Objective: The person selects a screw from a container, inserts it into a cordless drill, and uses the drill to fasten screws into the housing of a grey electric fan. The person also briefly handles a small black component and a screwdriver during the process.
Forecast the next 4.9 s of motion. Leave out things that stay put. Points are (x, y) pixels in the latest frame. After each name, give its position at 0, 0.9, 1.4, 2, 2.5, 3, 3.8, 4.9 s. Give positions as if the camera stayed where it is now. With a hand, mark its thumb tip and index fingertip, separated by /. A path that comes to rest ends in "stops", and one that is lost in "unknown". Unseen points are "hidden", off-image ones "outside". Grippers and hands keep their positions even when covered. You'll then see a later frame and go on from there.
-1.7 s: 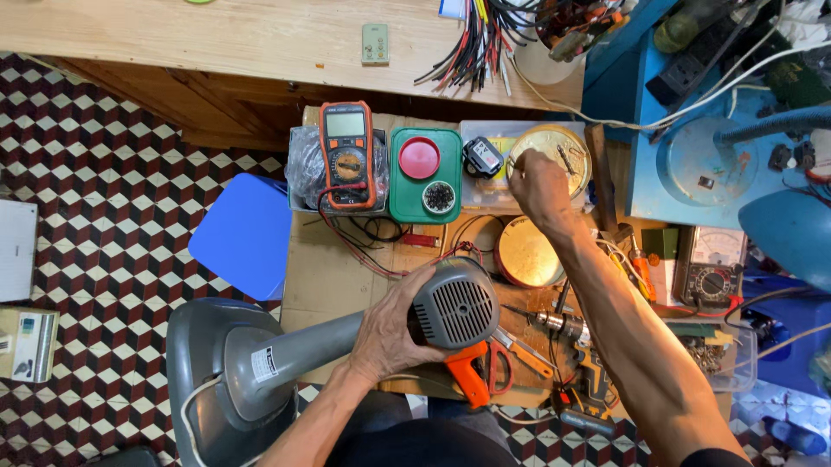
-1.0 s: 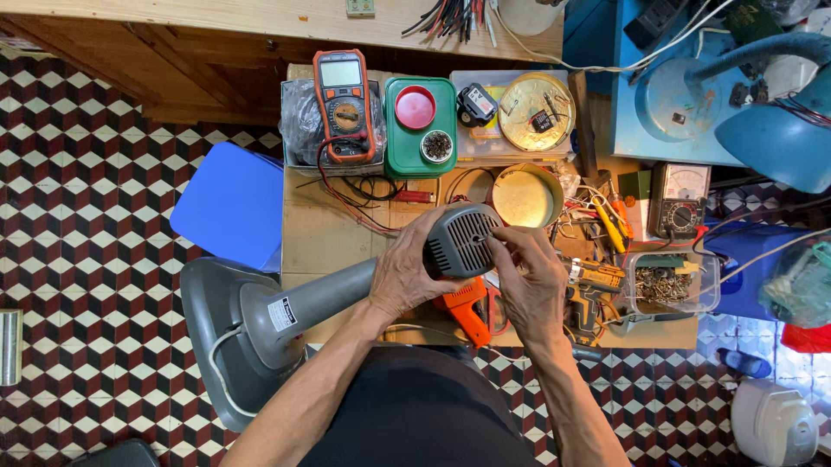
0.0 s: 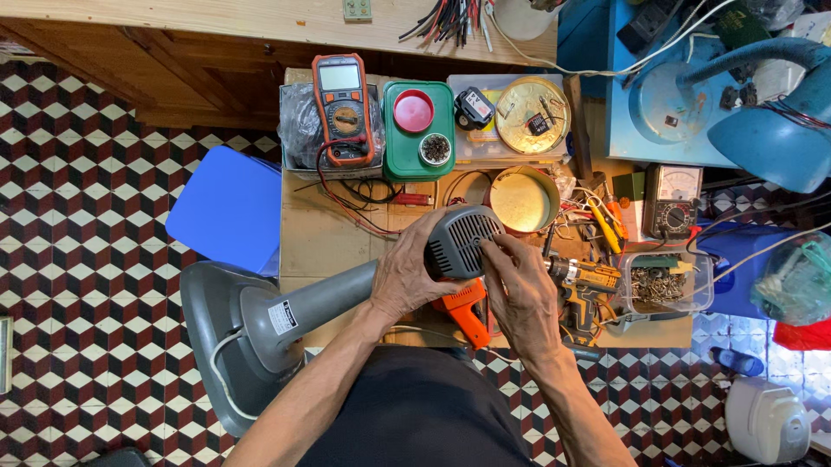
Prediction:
yellow and black cordless drill: (588, 285) (588, 285) (593, 290) (607, 291) (731, 343) (675, 346) (657, 332) (593, 204)
right hand: (484, 267)/(486, 242) (480, 279)/(480, 249) (582, 302)/(601, 298) (584, 314)/(616, 314) (654, 366)/(674, 323) (622, 385)/(642, 333) (601, 363)/(622, 314) (567, 275)/(551, 228)

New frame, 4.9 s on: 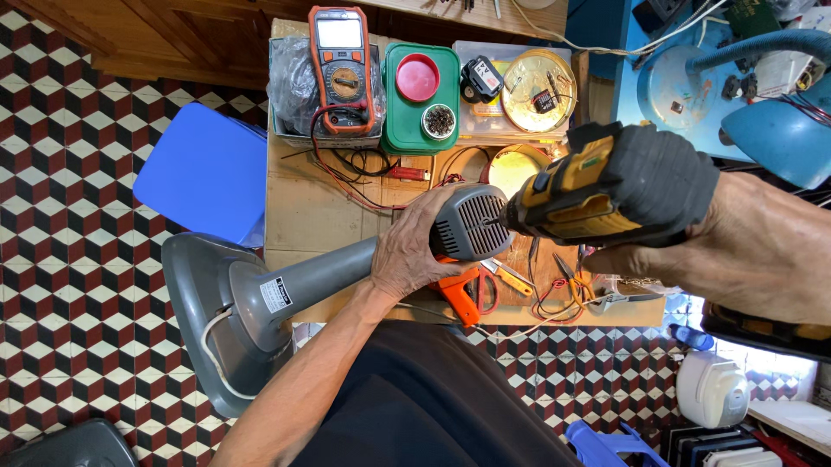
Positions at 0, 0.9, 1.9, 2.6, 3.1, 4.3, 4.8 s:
yellow and black cordless drill: (617, 192) (606, 201) (598, 226) (584, 246) (686, 274) (627, 290) (568, 253)
right hand: (583, 264)/(566, 214) (584, 274)/(569, 217) (591, 279)/(588, 253) (582, 293)/(607, 277) (614, 315)/(618, 261) (582, 333)/(582, 279) (588, 284)/(586, 241)

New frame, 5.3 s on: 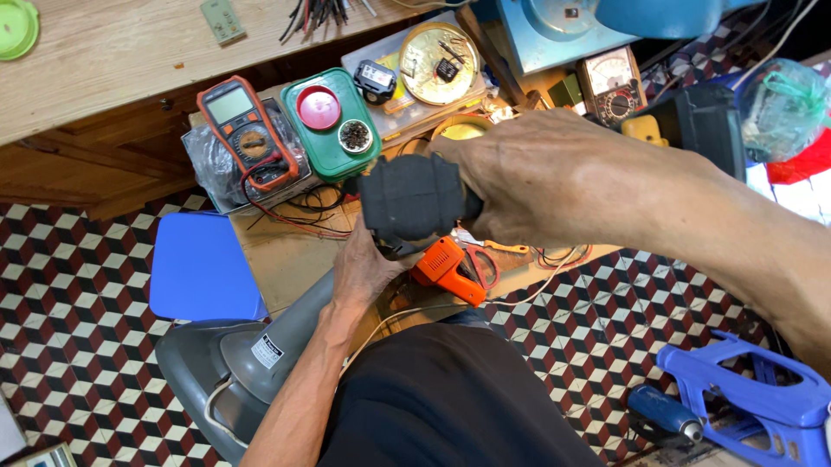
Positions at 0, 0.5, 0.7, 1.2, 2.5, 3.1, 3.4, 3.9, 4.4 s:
yellow and black cordless drill: (413, 198) (424, 221) (478, 239) (669, 184) (634, 200) (539, 191) (514, 185) (440, 166) (438, 167)
left hand: (424, 258)/(380, 200) (406, 263)/(390, 229) (407, 266)/(391, 231) (424, 265)/(372, 181) (421, 249)/(365, 181) (418, 247)/(368, 180) (422, 249)/(369, 181) (420, 254)/(372, 187) (427, 253)/(379, 188)
right hand: (476, 215)/(461, 177) (490, 234)/(477, 196) (488, 245)/(458, 206) (590, 242)/(601, 192) (596, 256)/(603, 240) (538, 245)/(515, 208) (515, 234)/(495, 195) (471, 215)/(483, 186) (442, 235)/(451, 196)

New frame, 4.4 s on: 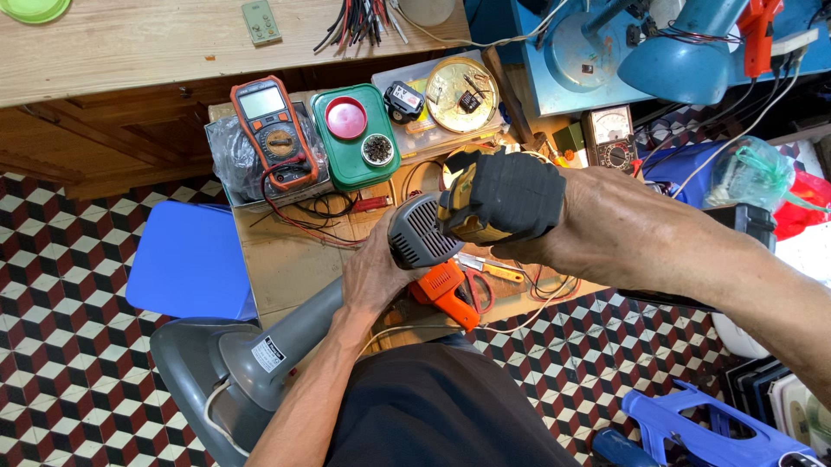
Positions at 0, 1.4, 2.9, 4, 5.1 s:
grey electric fan: (310, 322) (343, 308) (337, 299) (344, 299) (331, 288)
yellow and black cordless drill: (504, 197) (565, 249) (574, 211) (574, 211) (544, 227)
left hand: (435, 275)/(396, 207) (434, 287)/(393, 210) (413, 286)/(401, 248) (452, 258)/(426, 196) (443, 267)/(385, 207)
right hand: (479, 259)/(485, 224) (534, 265)/(524, 271) (448, 245)/(448, 216) (441, 230)/(431, 225) (531, 257)/(549, 250)

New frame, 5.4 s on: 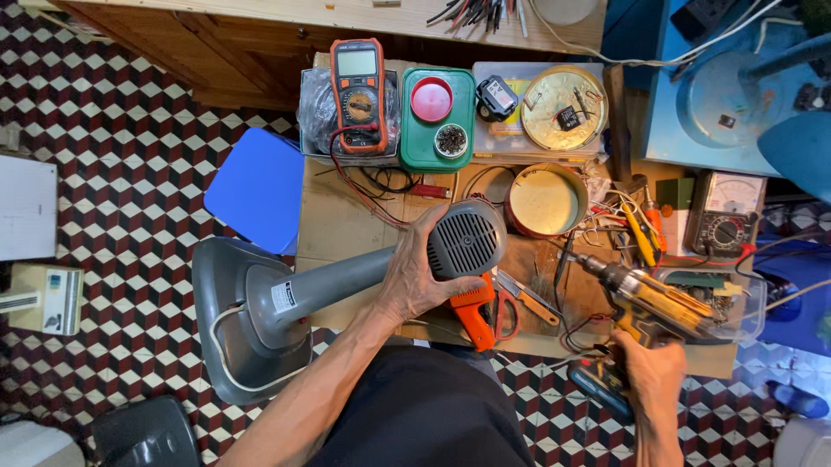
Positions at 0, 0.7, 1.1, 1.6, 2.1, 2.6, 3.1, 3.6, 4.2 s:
grey electric fan: (340, 279) (328, 281) (332, 279) (332, 288) (332, 286) (331, 289) (329, 289) (335, 295) (339, 283)
yellow and black cordless drill: (653, 309) (646, 396) (613, 371) (536, 255) (524, 255) (515, 263) (633, 322) (737, 418) (669, 345)
left hand: (480, 291)/(441, 206) (475, 289)/(450, 197) (476, 289)/(451, 199) (477, 305)/(453, 207) (476, 305)/(454, 208) (477, 308)/(454, 209) (476, 304)/(451, 209) (494, 299)/(469, 207) (432, 275)/(428, 231)
right hand: (617, 330)/(634, 340) (590, 409)/(625, 366) (566, 393)/(593, 361) (530, 334)/(540, 276) (519, 329)/(525, 259) (511, 328)/(523, 271) (540, 369)/(566, 285) (657, 420)/(679, 407) (639, 335)/(628, 324)

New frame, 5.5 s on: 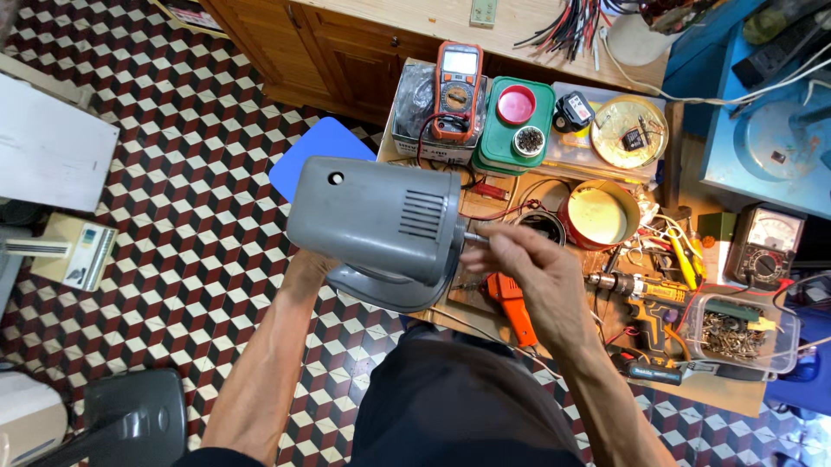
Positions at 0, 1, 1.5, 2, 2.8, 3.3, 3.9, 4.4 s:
grey electric fan: (379, 246) (312, 217) (315, 214) (335, 221) (407, 255) (405, 278) (424, 276) (466, 277)
left hand: (374, 222)/(373, 194) (369, 212)/(351, 180) (297, 203)/(326, 171) (363, 215)/(350, 193) (485, 253)/(486, 227) (470, 274)/(461, 252) (484, 278)/(472, 257) (511, 336)/(514, 325)
right hand: (501, 243)/(480, 233) (382, 207)/(390, 192) (382, 205)/(395, 194) (421, 228)/(419, 219) (635, 384)/(644, 383) (667, 365)/(683, 366) (638, 345)/(660, 338) (640, 459)/(648, 459)

